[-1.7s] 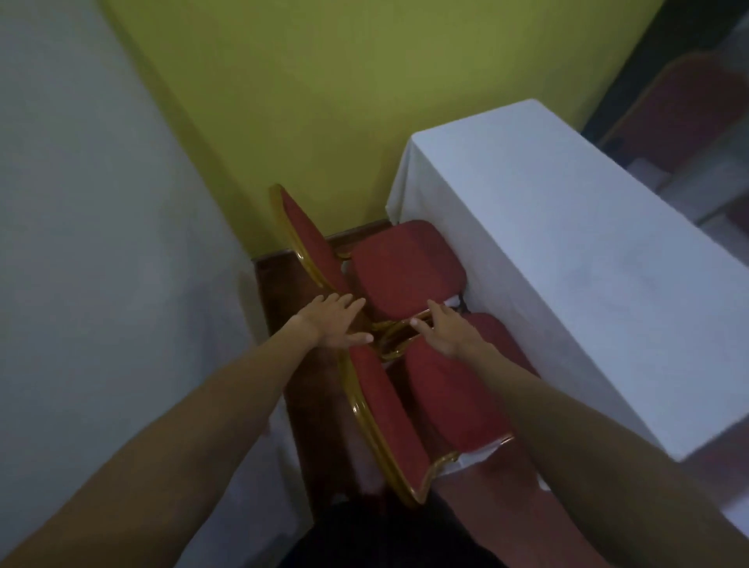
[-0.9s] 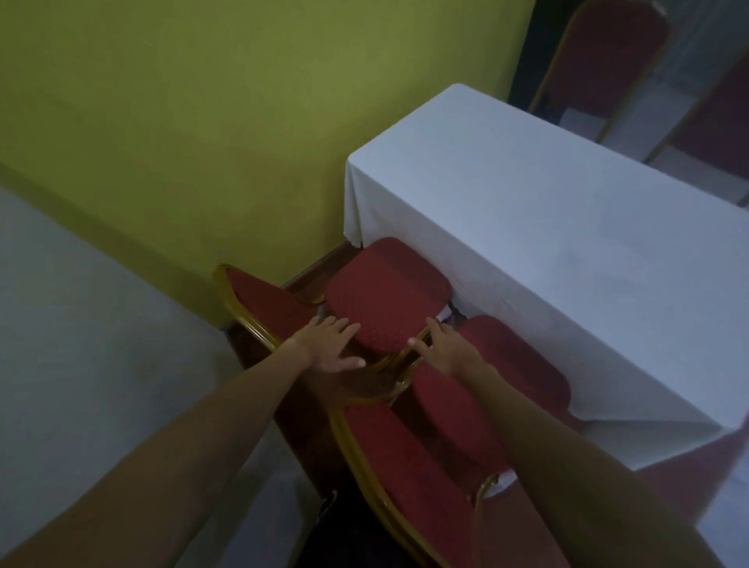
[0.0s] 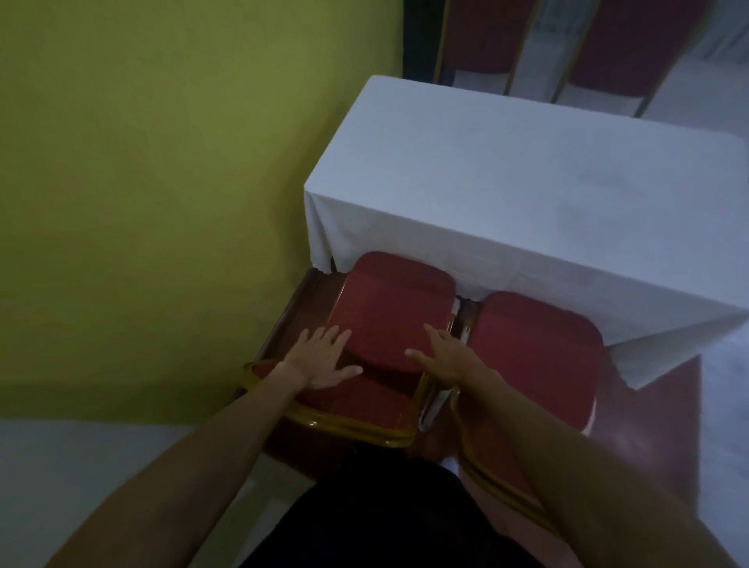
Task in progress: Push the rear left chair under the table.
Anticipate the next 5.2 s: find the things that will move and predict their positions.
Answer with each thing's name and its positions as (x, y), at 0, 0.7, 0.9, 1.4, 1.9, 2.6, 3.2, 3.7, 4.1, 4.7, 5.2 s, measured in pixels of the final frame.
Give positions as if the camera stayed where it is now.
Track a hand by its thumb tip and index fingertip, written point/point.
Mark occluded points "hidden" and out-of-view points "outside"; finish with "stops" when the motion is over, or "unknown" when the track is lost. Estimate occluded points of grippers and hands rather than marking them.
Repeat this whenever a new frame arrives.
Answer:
red padded chair with gold frame: (372, 351) (372, 351) (365, 359) (366, 358) (367, 357) (377, 330) (390, 311) (394, 297) stops
left hand: (362, 364)/(347, 326) (283, 364)/(297, 342) (271, 396)/(295, 370) (271, 406)/(299, 378) (275, 408)/(300, 377) (289, 362)/(311, 335) (319, 327)/(335, 307) (331, 303)/(343, 289) (331, 302)/(341, 282) (407, 336)/(419, 298) (537, 510)/(548, 458)
right hand: (406, 349)/(427, 322) (325, 401)/(349, 375) (312, 425)/(340, 392) (308, 433)/(339, 397) (307, 428)/(339, 399) (319, 378)/(347, 357) (348, 338)/(372, 324) (360, 310)/(380, 302) (362, 314)/(382, 299) (443, 355)/(471, 317) outside/(611, 503)

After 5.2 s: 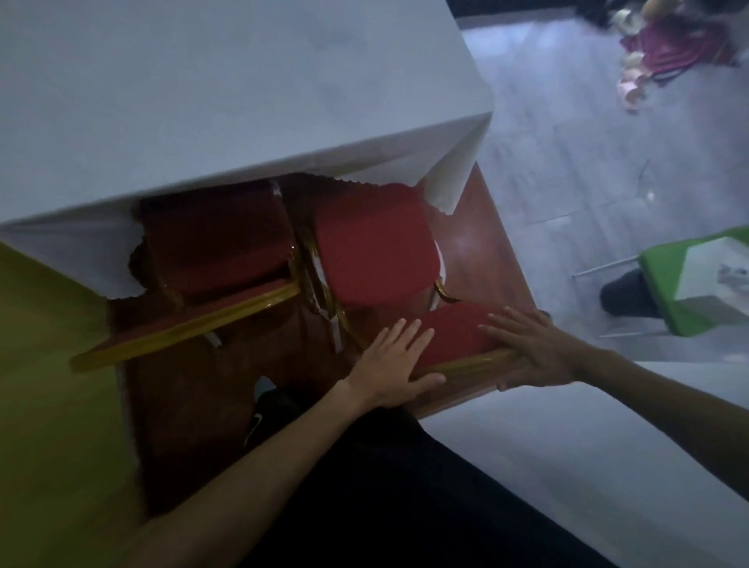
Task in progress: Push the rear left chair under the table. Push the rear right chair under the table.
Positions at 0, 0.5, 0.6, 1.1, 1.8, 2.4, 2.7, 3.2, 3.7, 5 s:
red padded chair with gold frame: (398, 293) (402, 293) (402, 292) (393, 266) (377, 235) (377, 232) (376, 225) (380, 219) stops
left hand: (442, 375)/(428, 327) (459, 374)/(444, 338) (461, 371)/(445, 337) (454, 322)/(434, 298) (424, 263)/(407, 245) (425, 262)/(407, 244) (430, 248)/(404, 235) (441, 242)/(394, 223) (491, 217)/(443, 196) (515, 38)/(477, 28)
right hand: (497, 381)/(480, 323) (514, 349)/(510, 324) (514, 347)/(510, 324) (501, 305)/(497, 284) (473, 246)/(469, 232) (472, 246)/(467, 230) (475, 231)/(465, 221) (480, 230)/(457, 208) (506, 210)/(489, 189) (538, 9)/(526, 6)

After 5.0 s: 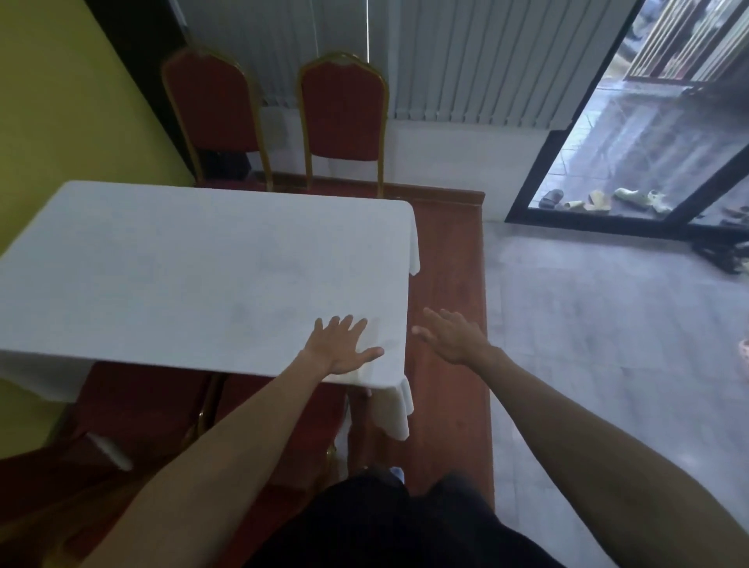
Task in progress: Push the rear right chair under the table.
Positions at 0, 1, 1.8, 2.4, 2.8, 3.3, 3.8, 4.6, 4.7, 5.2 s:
red padded chair with gold frame: (344, 123) (344, 123) (344, 123) (344, 123) (344, 123) (344, 123) (348, 135) (331, 146) (329, 148) (326, 162)
left hand: (379, 348)/(361, 317) (435, 159)/(403, 156) (387, 76)/(357, 82) (374, 46)/(347, 69) (363, 43)/(340, 69) (375, 53)/(359, 80) (366, 57)/(358, 84) (350, 59)/(342, 82) (349, 59)/(340, 82) (345, 64)/(338, 89)
right hand: (416, 327)/(428, 309) (458, 133)/(453, 128) (398, 66)/(385, 56) (375, 36)/(340, 32) (352, 36)/(318, 42) (345, 50)/(326, 68) (344, 51)/(328, 75) (329, 54)/(311, 73) (328, 53)/(310, 72) (325, 58)/(308, 78)

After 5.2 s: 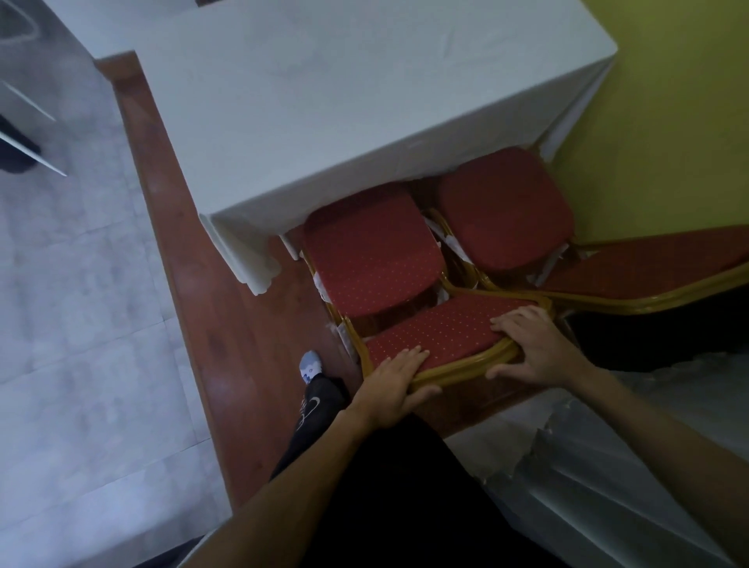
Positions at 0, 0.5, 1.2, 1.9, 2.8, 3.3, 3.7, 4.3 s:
red padded chair with gold frame: (404, 295) (386, 271) (376, 267) (371, 265) (362, 262) stops
left hand: (437, 386)/(425, 347) (415, 338)/(400, 309) (396, 309)/(375, 287) (396, 309)/(367, 285) (547, 277)/(534, 234) (668, 286)/(649, 249) (730, 291)/(698, 257) (712, 299)/(681, 266)
right hand: (486, 370)/(494, 329) (456, 325)/(464, 289) (431, 297)/(439, 267) (430, 297)/(431, 257) (601, 261)/(621, 216) (711, 285)/(732, 241) outside/(746, 231) outside/(733, 233)

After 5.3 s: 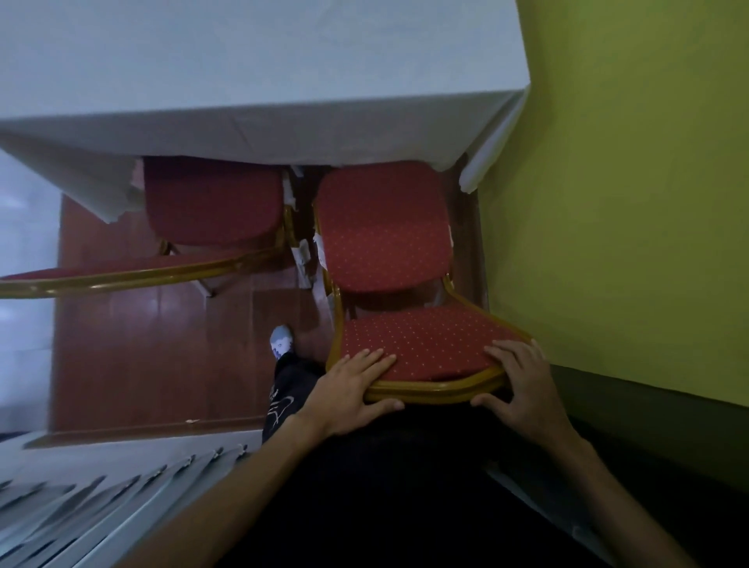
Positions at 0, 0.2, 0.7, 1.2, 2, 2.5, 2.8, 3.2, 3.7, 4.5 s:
red padded chair with gold frame: (398, 287) (396, 282) (375, 250) (368, 221) (368, 220) (370, 222) (370, 227) (368, 227) stops
left hand: (401, 402)/(392, 351) (391, 391)/(379, 341) (358, 333)/(345, 298) (344, 279)/(327, 258) (254, 251)/(250, 231) (154, 293)/(161, 253) (150, 291)/(161, 250) (144, 294)/(157, 256) (146, 296)/(157, 259) (155, 289)/(158, 257)
right hand: (469, 393)/(486, 347) (455, 383)/(474, 345) (422, 325)/(443, 299) (406, 275)/(427, 256) (315, 275)/(338, 234) (313, 279)/(316, 249) (311, 284)/(315, 252) (310, 286)/(314, 251) (313, 287)/(317, 258) (288, 288)/(319, 260)

